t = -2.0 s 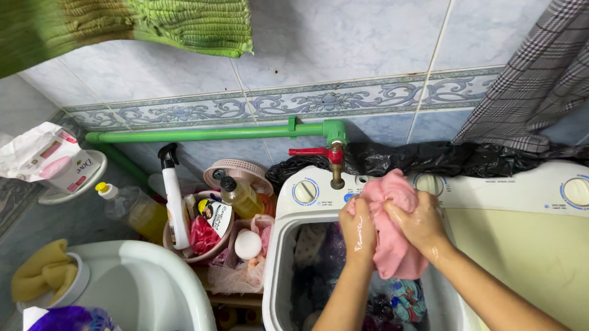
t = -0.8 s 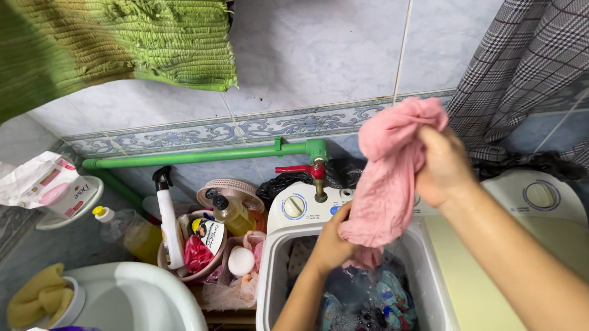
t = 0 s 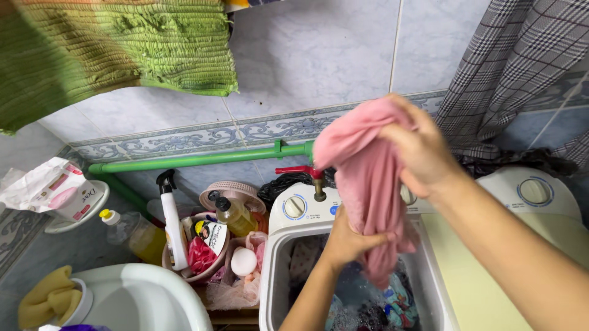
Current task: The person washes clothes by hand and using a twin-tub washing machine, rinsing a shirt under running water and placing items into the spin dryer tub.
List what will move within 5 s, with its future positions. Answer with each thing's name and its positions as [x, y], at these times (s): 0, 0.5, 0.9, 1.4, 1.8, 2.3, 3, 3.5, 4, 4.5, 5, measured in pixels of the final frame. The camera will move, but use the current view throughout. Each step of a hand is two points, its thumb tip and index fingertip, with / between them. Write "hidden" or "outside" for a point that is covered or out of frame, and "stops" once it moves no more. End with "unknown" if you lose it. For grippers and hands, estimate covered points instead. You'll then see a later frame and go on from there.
pink garment: [371, 182] [358, 222] [377, 233] [396, 243] [395, 242] [378, 219] [368, 213] [371, 215] [393, 218] [391, 224] [377, 218]
left hand: [389, 243]/[371, 192] [360, 196]/[355, 175] [372, 181]/[374, 163] [350, 195]/[383, 182] [343, 199]/[356, 181] [359, 230]/[345, 213] [373, 230]/[372, 234] [373, 202]/[382, 212] [362, 230]/[385, 198] [366, 204]/[366, 197] [358, 205]/[357, 197]
right hand: [385, 126]/[380, 113] [423, 250]/[414, 180] [366, 226]/[366, 186] [375, 202]/[357, 226] [374, 234]/[352, 200] [367, 226]/[358, 202] [373, 207]/[372, 189] [371, 201]/[374, 184] [376, 230]/[365, 214] [378, 223]/[368, 215] [383, 239]/[370, 195]

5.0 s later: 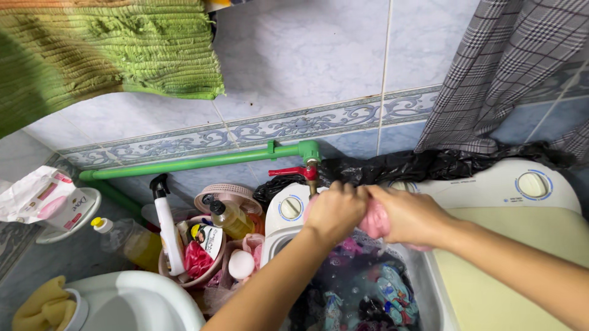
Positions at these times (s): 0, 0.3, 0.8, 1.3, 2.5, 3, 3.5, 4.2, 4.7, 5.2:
pink garment: [375, 219] [369, 224] [360, 224] [362, 222] [373, 182] [406, 175] [479, 226] [532, 288] [526, 315] [459, 246]
cream spin dryer lid: [506, 267] [506, 267] [506, 267] [506, 267] [506, 267] [506, 267] [506, 267] outside outside hidden
left hand: [356, 206]/[354, 198] [360, 233]/[350, 215] [367, 235]/[349, 217] [355, 231]/[352, 213] [373, 201]/[386, 190] [408, 192]/[403, 180] [490, 235]/[479, 212] [544, 308]/[520, 269] outside/[514, 296] [465, 290]/[436, 240]
right hand: [381, 240]/[367, 195] [381, 219]/[353, 190] [371, 205]/[353, 192] [375, 217]/[378, 187] [379, 211]/[395, 179] [408, 208]/[424, 185] [474, 281]/[488, 246] outside/[528, 319] outside outside

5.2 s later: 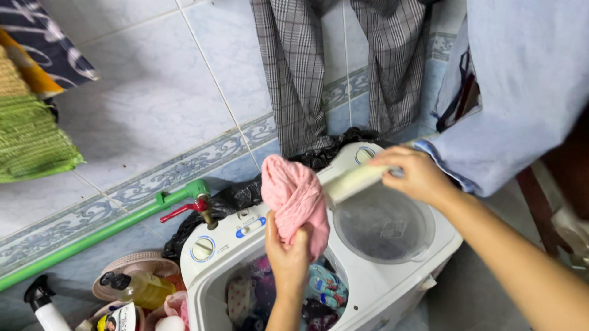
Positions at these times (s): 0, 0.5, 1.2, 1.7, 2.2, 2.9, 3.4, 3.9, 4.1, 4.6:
pink garment: [296, 202] [332, 211] [346, 181] [325, 158] [325, 151] [319, 176] [377, 213] [384, 210] [386, 221] [372, 222]
cream spin dryer lid: [359, 179] [335, 115] [342, 113] [339, 106] [339, 104] [346, 119] [336, 113] [340, 107] [341, 107] [340, 112]
round translucent inner lid: [384, 223] [384, 223] [384, 223] [384, 223] [382, 215] [366, 150] [352, 163] [354, 157] [354, 156] [352, 161]
left hand: [307, 228]/[286, 207] [334, 233]/[318, 211] [349, 202]/[337, 184] [334, 171]/[315, 159] [335, 167]/[313, 153] [314, 189]/[303, 169] [369, 183]/[370, 184] [387, 190]/[388, 185] [392, 193]/[392, 190] [371, 214]/[359, 202]
right hand: [384, 182]/[369, 163] [332, 109]/[329, 82] [363, 140]/[342, 111] [396, 241]/[381, 214] [421, 263]/[395, 240] [354, 149]/[354, 124] [354, 144]/[341, 110] [356, 142]/[344, 110] [355, 143]/[345, 111] [353, 144]/[351, 114]

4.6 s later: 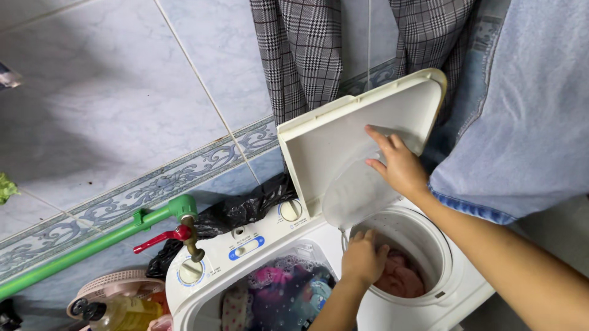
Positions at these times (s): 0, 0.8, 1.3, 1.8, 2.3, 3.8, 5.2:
cream spin dryer lid: [359, 145] [360, 136] [360, 135] [375, 153] [372, 148] [344, 135] [413, 233]
round translucent inner lid: [366, 187] [369, 175] [372, 173] [379, 176] [381, 173] [368, 172] hidden
left hand: [385, 247]/[371, 230] [330, 200]/[346, 169] [331, 201]/[351, 170] [346, 207]/[360, 175] [335, 200]/[338, 165] [339, 189]/[332, 152] [391, 310]/[390, 263]
right hand: [368, 164]/[367, 128] [371, 175]/[374, 138] [377, 174]/[381, 139] [385, 196]/[388, 161] [395, 199]/[388, 184] [362, 150]/[362, 141] [410, 281]/[411, 267]

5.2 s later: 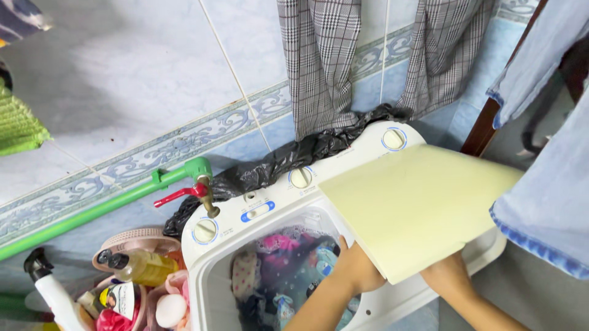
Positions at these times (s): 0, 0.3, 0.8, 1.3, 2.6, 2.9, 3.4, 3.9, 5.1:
cream spin dryer lid: [419, 207] [418, 217] [410, 225] [340, 204] stops
left hand: [396, 273]/[396, 231] [388, 280]/[373, 247] [355, 273]/[339, 245] [366, 260]/[351, 238] [220, 293]/[213, 293] [200, 309]/[196, 311] outside outside outside
right hand: [413, 251]/[415, 238] [463, 267]/[460, 256] [469, 265]/[488, 257] [418, 225]/[413, 212] [323, 239]/[320, 228] [266, 271]/[260, 263] [230, 299]/[221, 294] [194, 329]/outside [216, 305]/[214, 297]

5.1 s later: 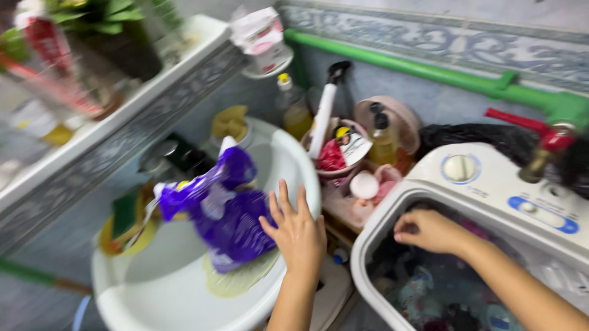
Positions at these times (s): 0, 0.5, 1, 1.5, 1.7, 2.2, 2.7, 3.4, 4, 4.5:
light blue patterned garment: [416, 292] [416, 292] [435, 285] [454, 277] [461, 274] [547, 246] outside [552, 222] [505, 270] [483, 279]
left hand: [316, 217]/[306, 198] [419, 233]/[413, 223] [440, 262]/[436, 244] [450, 264]/[444, 240] [462, 261]/[454, 248] [473, 297]/[482, 309] [474, 287]/[501, 296] [465, 263]/[494, 273] [446, 270]/[439, 275] [439, 316]/[433, 316]
right hand: [398, 237]/[400, 230] [436, 295]/[446, 301] [456, 314]/[466, 320] [456, 316]/[463, 321] [451, 293]/[458, 304] [538, 266]/[521, 264] outside/[578, 213] [482, 264]/[509, 251] [505, 320]/[522, 319] [466, 312]/[482, 310]

